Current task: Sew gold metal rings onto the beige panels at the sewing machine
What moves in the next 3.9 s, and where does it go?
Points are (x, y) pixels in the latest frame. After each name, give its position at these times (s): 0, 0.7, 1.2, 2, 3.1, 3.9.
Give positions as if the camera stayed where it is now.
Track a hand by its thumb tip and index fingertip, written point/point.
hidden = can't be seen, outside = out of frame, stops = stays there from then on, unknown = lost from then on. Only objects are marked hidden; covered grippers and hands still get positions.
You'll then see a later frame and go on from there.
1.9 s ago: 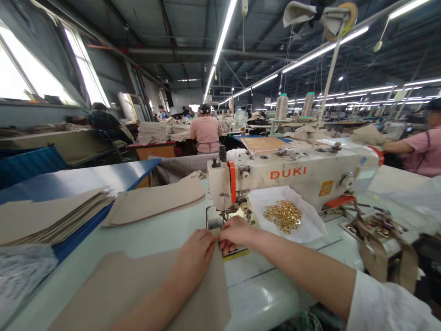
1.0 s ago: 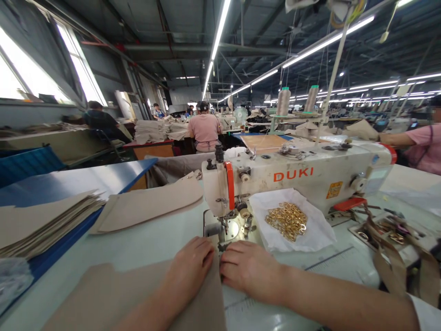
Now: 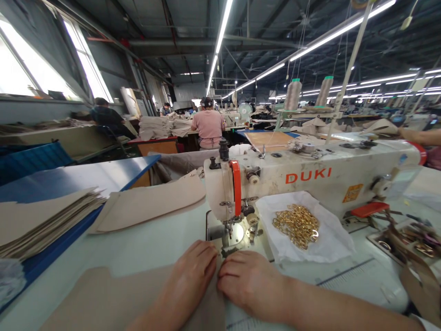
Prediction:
beige fabric panel: (138, 300) (132, 307) (151, 291) (162, 271) (159, 279) (159, 274)
left hand: (215, 255)/(219, 264) (212, 259)/(221, 262) (226, 246)/(231, 252) (226, 235)/(233, 239) (223, 246)/(232, 238) (223, 243)/(231, 236)
right hand: (219, 292)/(224, 294) (221, 281)/(223, 280) (231, 265)/(231, 264) (232, 254)/(233, 251) (234, 263)/(234, 263) (234, 259)/(232, 258)

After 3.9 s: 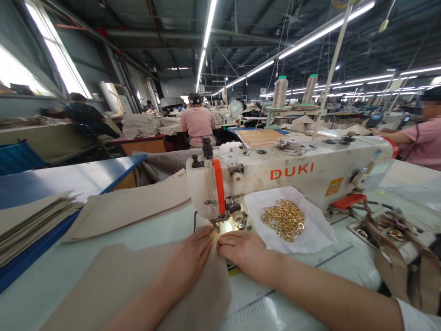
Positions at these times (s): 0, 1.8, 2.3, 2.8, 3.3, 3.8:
beige fabric panel: (141, 280) (127, 205) (132, 206) stops
beige fabric panel: (21, 218) (21, 218) outside outside outside outside
left hand: (211, 242)/(219, 235) (156, 217)/(153, 206) (34, 216)/(26, 219) outside outside/(193, 325) unknown

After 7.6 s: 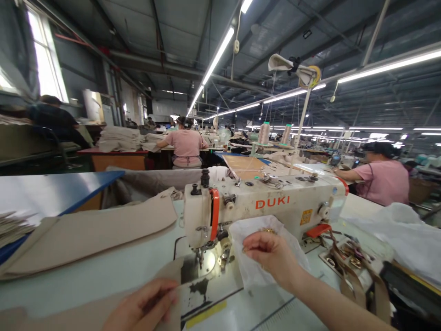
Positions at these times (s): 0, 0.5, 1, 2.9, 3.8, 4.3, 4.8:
gold metal ring: (245, 249) (204, 283) (195, 286) (181, 304) (186, 300) (186, 295) (188, 299)
small beige fabric strip: hidden (187, 288) (185, 289) (176, 312) (182, 300) (181, 298) (183, 301)
right hand: (243, 253)/(242, 247) (207, 287)/(206, 283) (198, 289)/(194, 286) (178, 307)/(181, 303) (191, 302)/(192, 308) (187, 303)/(189, 298) (192, 302)/(189, 309)

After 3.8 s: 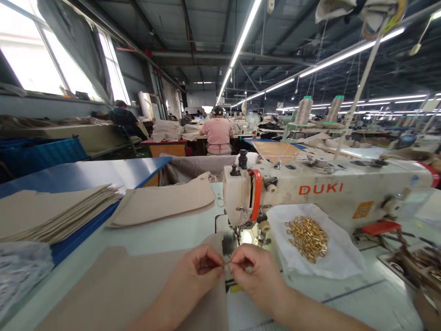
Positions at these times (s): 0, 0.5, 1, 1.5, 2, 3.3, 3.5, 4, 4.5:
beige fabric panel: (138, 288) (138, 288) (138, 288) (138, 288) (136, 314) (145, 312) (147, 307) (149, 296) (151, 298)
left hand: (223, 272)/(220, 269) (218, 270)/(218, 271) (219, 269)/(220, 269) (207, 264)/(216, 253) (211, 273)/(214, 260) (218, 261)/(221, 271) (219, 260)/(222, 271) (220, 261)/(223, 270) (224, 259)/(227, 269)
right hand: (233, 268)/(234, 273) (229, 268)/(230, 265) (233, 269)/(231, 273) (236, 270)/(233, 270) (225, 263)/(228, 264) (248, 302)/(240, 299) (237, 303)/(235, 296) (226, 290)/(228, 295) (227, 294)/(228, 296)

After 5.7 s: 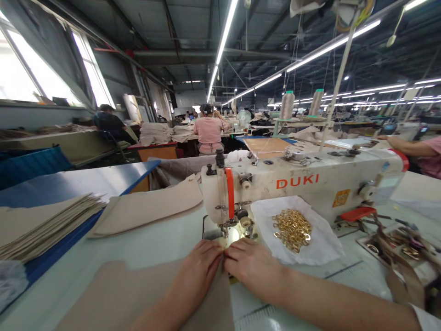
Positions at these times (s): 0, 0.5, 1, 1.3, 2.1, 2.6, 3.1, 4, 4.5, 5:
beige fabric panel: (145, 296) (159, 277) (158, 278) (158, 280) (154, 285) (150, 292) (152, 285) stops
left hand: (222, 255)/(229, 256) (223, 242)/(229, 243) (223, 240)/(229, 242) (223, 240)/(229, 242) (223, 243)/(229, 242) (225, 252)/(228, 254) (223, 247)/(226, 257) stops
right hand: (227, 272)/(228, 270) (228, 258)/(228, 255) (229, 255)/(228, 253) (229, 254)/(226, 251) (228, 262)/(227, 261) (228, 278)/(228, 279) (228, 269)/(228, 267) stops

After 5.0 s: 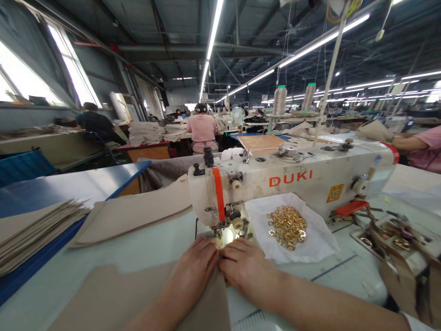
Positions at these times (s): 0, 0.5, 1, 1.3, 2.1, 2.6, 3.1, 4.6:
beige fabric panel: (141, 298) (139, 299) (147, 284) (144, 286) (137, 302) (137, 299) stops
left hand: (217, 250)/(219, 261) (218, 251)/(222, 255) (217, 242)/(221, 249) (215, 242)/(221, 246) stops
right hand: (220, 274)/(223, 273) (222, 269)/(222, 267) (220, 258)/(221, 256) (221, 259)/(221, 256) (231, 237)/(226, 238) (226, 233)/(221, 238) unknown

